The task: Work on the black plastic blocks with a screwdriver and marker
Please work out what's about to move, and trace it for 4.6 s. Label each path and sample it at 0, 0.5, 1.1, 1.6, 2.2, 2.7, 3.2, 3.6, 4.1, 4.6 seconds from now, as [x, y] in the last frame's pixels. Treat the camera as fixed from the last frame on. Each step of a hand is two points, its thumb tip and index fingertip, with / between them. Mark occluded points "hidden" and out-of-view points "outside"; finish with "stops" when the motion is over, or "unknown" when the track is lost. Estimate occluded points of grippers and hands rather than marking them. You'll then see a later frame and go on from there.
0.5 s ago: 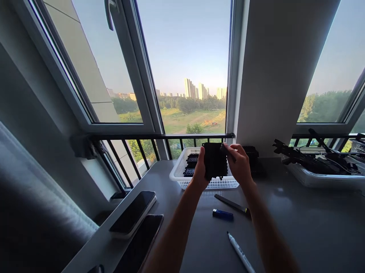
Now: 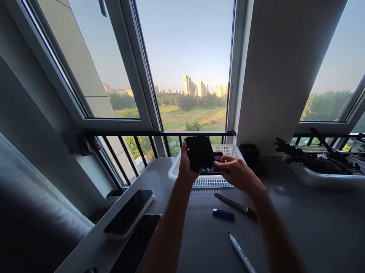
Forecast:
square black plastic block: [200, 152] [212, 158] [214, 160] [205, 157] [216, 162] [219, 164] [215, 160] [212, 159] [206, 155] [214, 158]
dark folded sandpaper piece: [220, 166] [224, 150] [228, 148] [234, 154] [226, 154] [229, 156] [222, 165] [221, 169] [220, 159] [228, 159]
left hand: [186, 143]/[200, 142] [199, 143]/[215, 145] [202, 145]/[216, 148] [194, 143]/[207, 145] [209, 146]/[222, 151] [214, 146]/[224, 151] [209, 144]/[218, 150] [201, 143]/[215, 145] [195, 141]/[210, 142] [204, 144]/[218, 146]
right hand: [224, 166]/[212, 164] [228, 158]/[218, 146] [233, 154]/[225, 142] [236, 158]/[226, 153] [228, 157]/[222, 150] [230, 158]/[224, 153] [223, 164]/[218, 163] [222, 168]/[215, 167] [221, 162]/[216, 152] [224, 156]/[222, 155]

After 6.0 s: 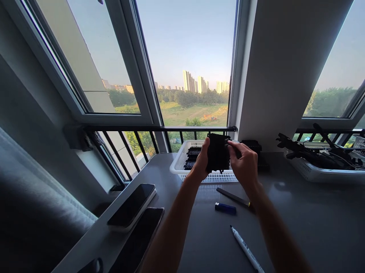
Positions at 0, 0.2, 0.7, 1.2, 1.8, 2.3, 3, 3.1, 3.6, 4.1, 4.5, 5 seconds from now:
square black plastic block: [218, 153] [222, 156] [221, 155] [208, 147] [219, 154] [219, 152] [218, 152] [214, 151] [212, 150] [212, 149] [216, 151] [224, 159]
dark folded sandpaper piece: [233, 149] [235, 148] [235, 148] [218, 161] [229, 147] [221, 155] [221, 153] [218, 158] [218, 168] [216, 161] [224, 167] [229, 147]
left hand: [209, 138]/[223, 142] [216, 141]/[228, 145] [213, 139]/[228, 143] [196, 135]/[212, 135] [208, 140]/[223, 142] [209, 140]/[224, 142] [207, 139]/[222, 142] [202, 138]/[218, 141] [201, 137]/[218, 140] [200, 137]/[217, 139] [203, 138]/[219, 141] [219, 144]/[234, 147]
right hand: [230, 147]/[226, 142] [232, 146]/[228, 140] [234, 147]/[229, 138] [223, 163]/[212, 158] [233, 149]/[226, 142] [224, 157]/[216, 147] [224, 157]/[215, 148] [222, 161]/[211, 152] [228, 170]/[212, 171] [225, 165]/[211, 157] [233, 165]/[219, 163] [229, 151]/[222, 141]

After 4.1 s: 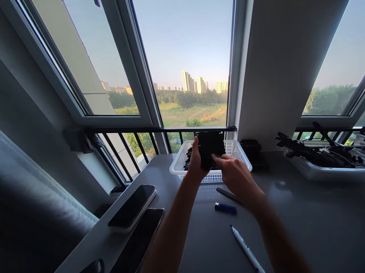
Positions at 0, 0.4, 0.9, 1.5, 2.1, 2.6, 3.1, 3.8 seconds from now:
square black plastic block: [210, 149] [215, 151] [223, 159] [218, 151] [210, 150] [224, 158] [210, 149] [222, 158]
dark folded sandpaper piece: [215, 161] [223, 167] [228, 147] [216, 162] [219, 170] [226, 147] [208, 167] [222, 145]
left hand: [199, 137]/[215, 139] [202, 138]/[218, 142] [218, 144]/[232, 147] [204, 139]/[219, 142] [197, 138]/[213, 138] [215, 143]/[230, 142] [194, 136]/[211, 133] [216, 143]/[227, 144]
right hand: [224, 165]/[210, 157] [231, 165]/[217, 163] [228, 151]/[220, 141] [221, 165]/[210, 163] [224, 166]/[212, 167] [227, 152]/[220, 141] [216, 171]/[200, 165] [225, 158]/[214, 143]

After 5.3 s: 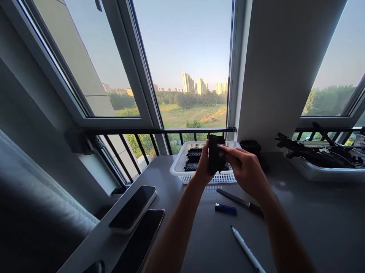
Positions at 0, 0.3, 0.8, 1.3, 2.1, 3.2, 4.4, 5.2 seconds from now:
square black plastic block: [216, 154] [217, 156] [217, 157] [217, 158] [218, 159] [212, 156] [200, 152] [215, 165]
dark folded sandpaper piece: [222, 152] [230, 149] [232, 147] [234, 149] [237, 149] [241, 143] [234, 155] [227, 153]
left hand: [211, 140]/[221, 146] [215, 144]/[216, 142] [220, 146]/[216, 143] [223, 149]/[217, 144] [224, 150]/[217, 145] [214, 144]/[209, 141] [195, 139]/[191, 139] [221, 154]/[221, 153]
right hand: [228, 156]/[218, 145] [230, 151]/[223, 142] [235, 144]/[232, 145] [234, 146]/[232, 149] [233, 147]/[235, 150] [238, 144]/[238, 139] [226, 162]/[224, 152] [232, 149]/[231, 144]

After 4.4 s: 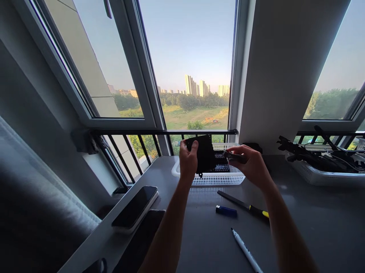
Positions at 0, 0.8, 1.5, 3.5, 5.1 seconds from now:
square black plastic block: [201, 154] [216, 167] [217, 167] [220, 165] [215, 158]
dark folded sandpaper piece: [234, 157] [228, 156] [226, 155] [226, 146] [209, 180]
left hand: [197, 141]/[193, 142] [222, 156]/[222, 156] [224, 155]/[223, 154] [213, 144]/[219, 149] [202, 142]/[210, 150]
right hand: [227, 164]/[225, 154] [233, 151]/[232, 146] [235, 153]/[231, 152] [227, 154]/[223, 143] [218, 180]/[205, 188]

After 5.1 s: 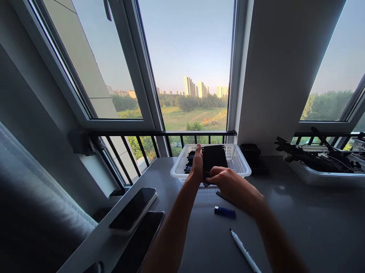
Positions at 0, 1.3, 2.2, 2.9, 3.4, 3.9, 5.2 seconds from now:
square black plastic block: [214, 159] [225, 160] [218, 159] [211, 156] [218, 162] [212, 156] [215, 151]
dark folded sandpaper piece: [208, 180] [238, 144] [231, 147] [228, 162] [232, 148] [231, 167] [234, 161]
left hand: [201, 143]/[209, 151] [227, 159]/[225, 151] [222, 152]/[218, 148] [214, 150]/[211, 148] [222, 154]/[219, 151] [213, 149]/[210, 145] [203, 142]/[220, 142]
right hand: [217, 181]/[204, 189] [239, 145]/[239, 145] [232, 155]/[225, 146] [232, 162]/[224, 162] [232, 157]/[225, 147] [234, 165]/[227, 171] [231, 151]/[230, 147]

